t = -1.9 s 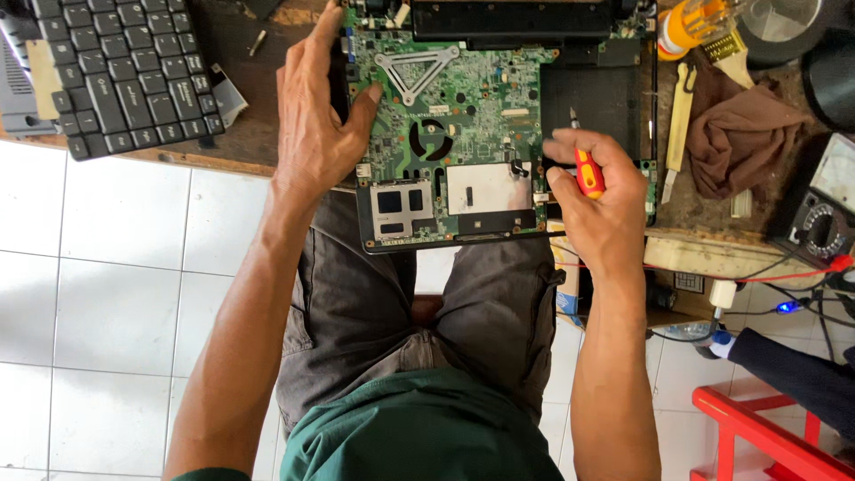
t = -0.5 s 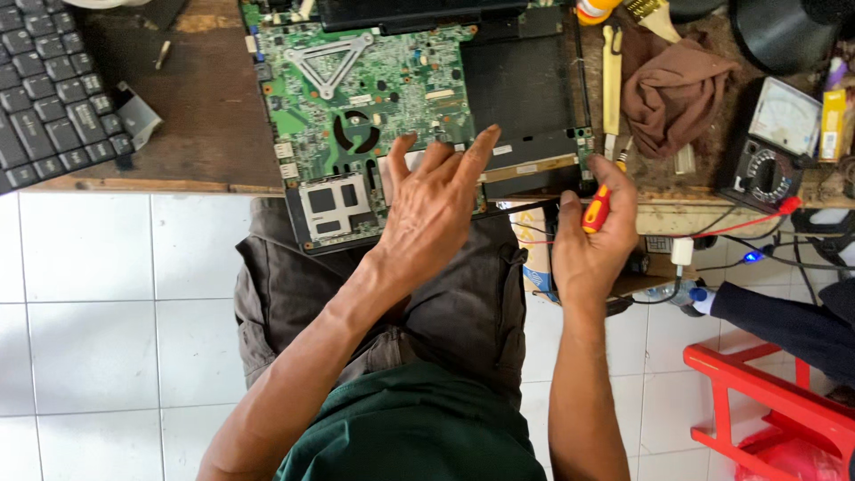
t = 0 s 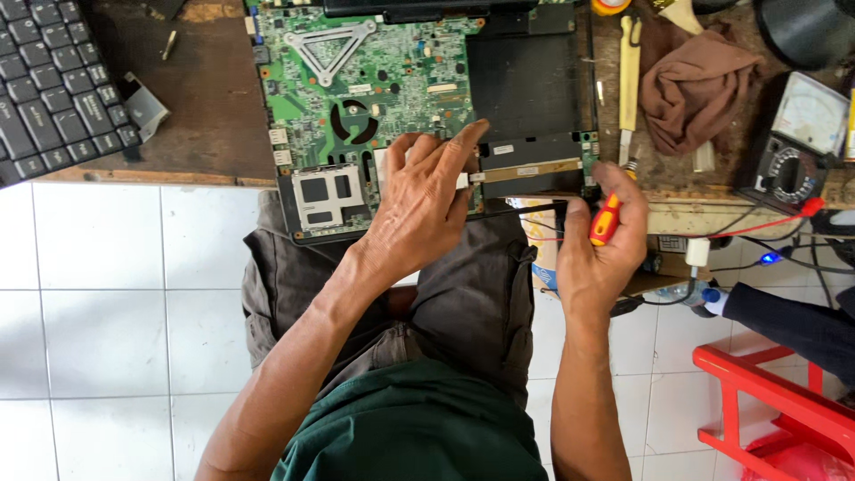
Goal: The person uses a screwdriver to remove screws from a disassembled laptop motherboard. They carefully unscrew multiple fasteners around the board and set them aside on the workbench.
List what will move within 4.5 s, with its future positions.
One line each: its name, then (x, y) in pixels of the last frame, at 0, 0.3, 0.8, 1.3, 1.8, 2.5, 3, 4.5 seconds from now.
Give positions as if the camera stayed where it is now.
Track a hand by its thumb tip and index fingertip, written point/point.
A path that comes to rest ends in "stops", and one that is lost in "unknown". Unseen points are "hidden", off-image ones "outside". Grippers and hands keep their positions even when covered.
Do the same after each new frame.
red and yellow screwdriver: (608, 214) (585, 239) (512, 236) (511, 234) (514, 230) (503, 237) (490, 241) (512, 234)
left hand: (464, 191)/(480, 123) (461, 196)/(477, 123) (461, 204)/(476, 150) (463, 204)/(462, 172) (468, 205)/(464, 171) (463, 203)/(461, 170) (467, 198)/(461, 174) (465, 193)/(468, 164)
right hand: (578, 197)/(604, 167) (558, 229)/(576, 197) (487, 219)/(505, 206) (487, 218)/(502, 209) (489, 217)/(505, 209) (479, 216)/(496, 207) (463, 231)/(479, 208) (494, 228)/(511, 214)

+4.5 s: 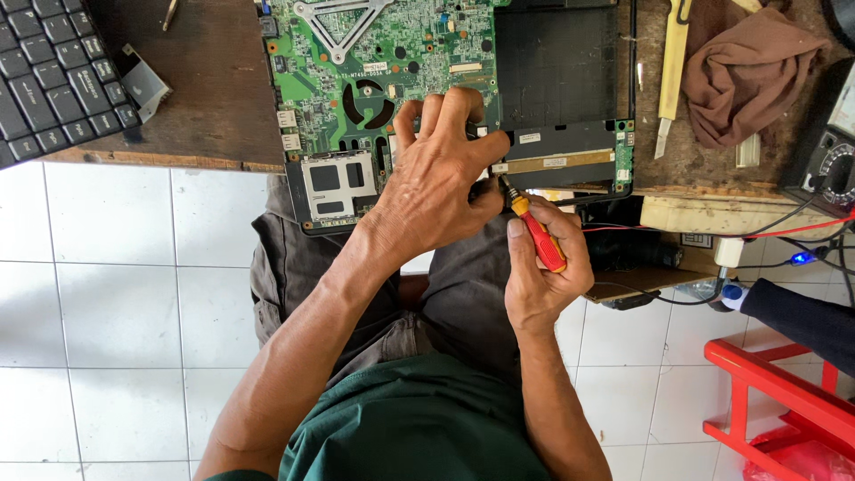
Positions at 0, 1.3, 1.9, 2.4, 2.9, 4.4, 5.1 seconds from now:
right hand: (515, 223)/(534, 209) (520, 225)/(536, 213) (515, 224)/(531, 211) (519, 222)/(538, 204) (515, 223)/(533, 207) (521, 220)/(538, 205) (531, 229)/(550, 215)

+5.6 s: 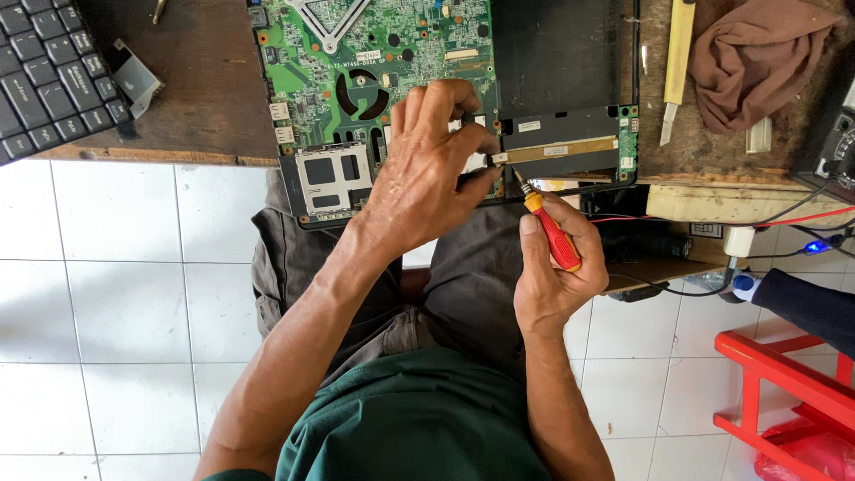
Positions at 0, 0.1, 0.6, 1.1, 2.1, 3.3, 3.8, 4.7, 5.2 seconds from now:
opened laptop with green motherboard: (449, 60) (449, 60) (449, 60) (449, 60) (449, 60) (456, 52) (459, 51) (452, 53) (435, 45)
red and yellow screwdriver: (546, 223) (546, 223) (546, 224) (549, 224) (563, 268) (550, 239) (549, 241) (543, 210) (528, 197)
left hand: (501, 167)/(485, 150) (497, 164)/(484, 147) (500, 162)/(489, 143) (497, 160)/(490, 144) (514, 152)/(492, 147) (526, 135)/(542, 92) (529, 137)/(533, 119) (458, 208)/(457, 173) (445, 196)/(444, 150)
right hand: (530, 220)/(552, 206) (529, 222)/(552, 206) (530, 221)/(551, 207) (533, 223)/(554, 208) (540, 239)/(562, 222) (522, 216)/(557, 179) (520, 219)/(559, 177) (520, 196)/(530, 178) (494, 182)/(496, 175)

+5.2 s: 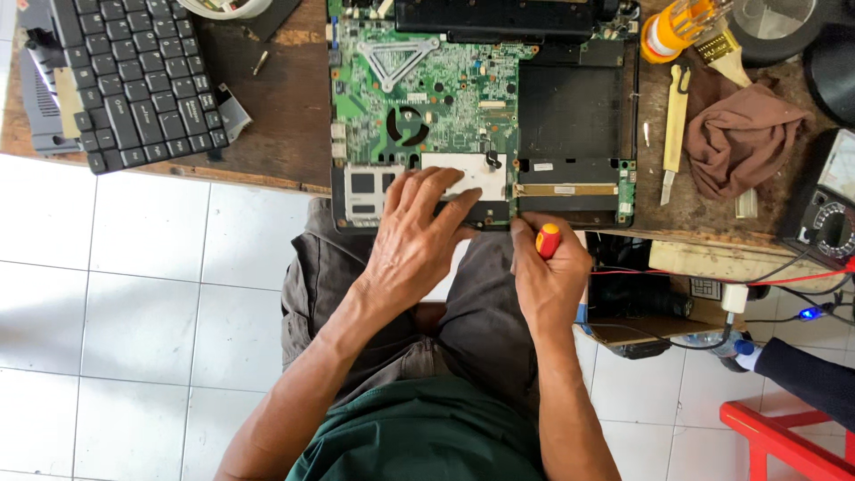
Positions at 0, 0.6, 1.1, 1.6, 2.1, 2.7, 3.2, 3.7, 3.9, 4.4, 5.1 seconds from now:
opened laptop with green motherboard: (481, 110) (480, 95) (489, 82) stops
red and yellow screwdriver: (546, 239) (579, 207) (566, 189) (554, 178) (551, 179) (562, 185) (558, 187) (572, 186) (566, 184) (575, 192) (576, 188)
left hand: (475, 231)/(479, 192) (469, 219)/(484, 210) (472, 205)/(496, 196) (464, 208)/(493, 195) (476, 205)/(493, 191) (529, 194)/(513, 184) (515, 193)/(510, 183) (516, 194)/(510, 188) (522, 199)/(513, 184) (507, 188)/(505, 177) (512, 193)/(505, 187)
right hand: (517, 224)/(519, 218) (557, 199)/(582, 180) (546, 183)/(563, 171) (511, 168)/(554, 180) (541, 184)/(548, 166) (549, 178)/(559, 165) (526, 181)/(558, 170) (540, 172)/(553, 168) (550, 181)/(557, 164) (537, 165)/(557, 177) (545, 169)/(554, 165)

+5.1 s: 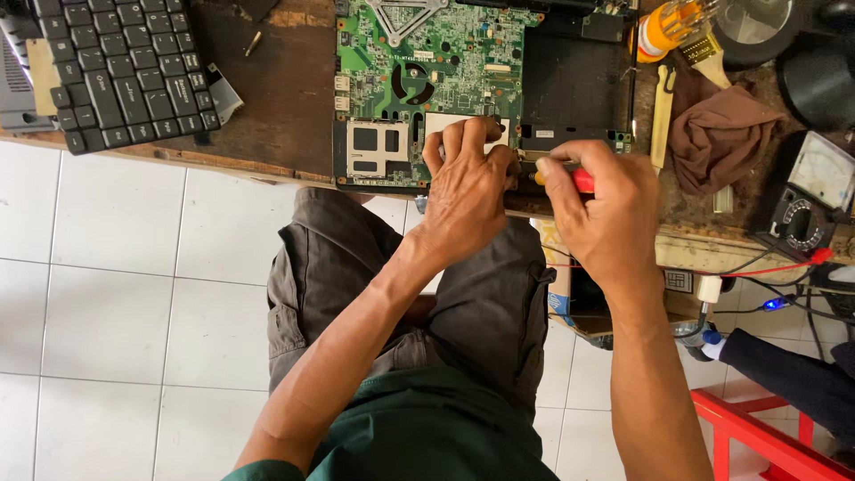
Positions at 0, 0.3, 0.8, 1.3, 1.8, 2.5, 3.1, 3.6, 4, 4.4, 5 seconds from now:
red and yellow screwdriver: (572, 180) (574, 179) (584, 181) (593, 183) (576, 190) (561, 175) (570, 177) (592, 182) (597, 189) (596, 189) (580, 195)
left hand: (506, 186)/(499, 179) (512, 185)/(506, 176) (499, 180)/(505, 182) (496, 180)/(502, 186) (506, 179)/(516, 177) (507, 182)/(514, 168) (516, 185)/(516, 167) (496, 177)/(511, 172) (502, 165)/(511, 176) (507, 174)/(514, 183) (513, 179)/(515, 180)
right hand: (542, 160)/(552, 157) (560, 166)/(569, 154) (571, 167)/(581, 155) (586, 172)/(599, 157) (566, 182)/(576, 172) (550, 175)/(553, 155) (564, 179)/(570, 160) (586, 181)/(601, 159) (588, 187)/(611, 165) (590, 184)/(613, 171) (573, 191)/(577, 182)

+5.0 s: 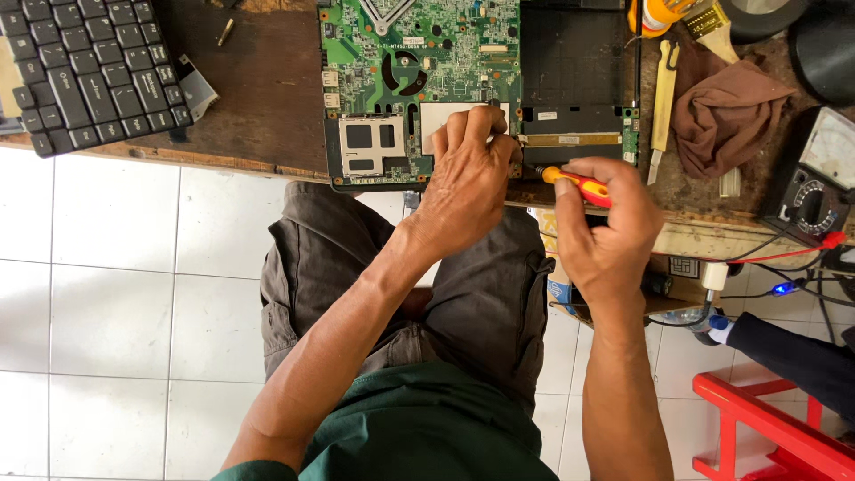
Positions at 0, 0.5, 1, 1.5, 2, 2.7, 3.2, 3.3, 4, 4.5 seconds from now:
red and yellow screwdriver: (574, 183) (565, 178) (554, 172) (565, 178) (563, 176) (598, 181) (598, 188) (598, 188) (563, 201) (533, 220)
left hand: (506, 167)/(507, 167) (507, 170)/(506, 167) (507, 170)/(503, 166) (503, 169)/(503, 168) (503, 169)/(511, 166) (513, 169)/(504, 170) (503, 158)/(503, 172) (500, 147)/(513, 159) (511, 168)/(511, 165) (514, 170)/(512, 165)
right hand: (566, 179)/(571, 169) (522, 160)/(542, 166) (543, 168)/(551, 153) (537, 162)/(562, 152) (551, 168)/(555, 151) (588, 176)/(605, 161) (592, 179)/(612, 167) (592, 181)/(612, 166) (552, 191)/(560, 189) (528, 210)/(529, 198)

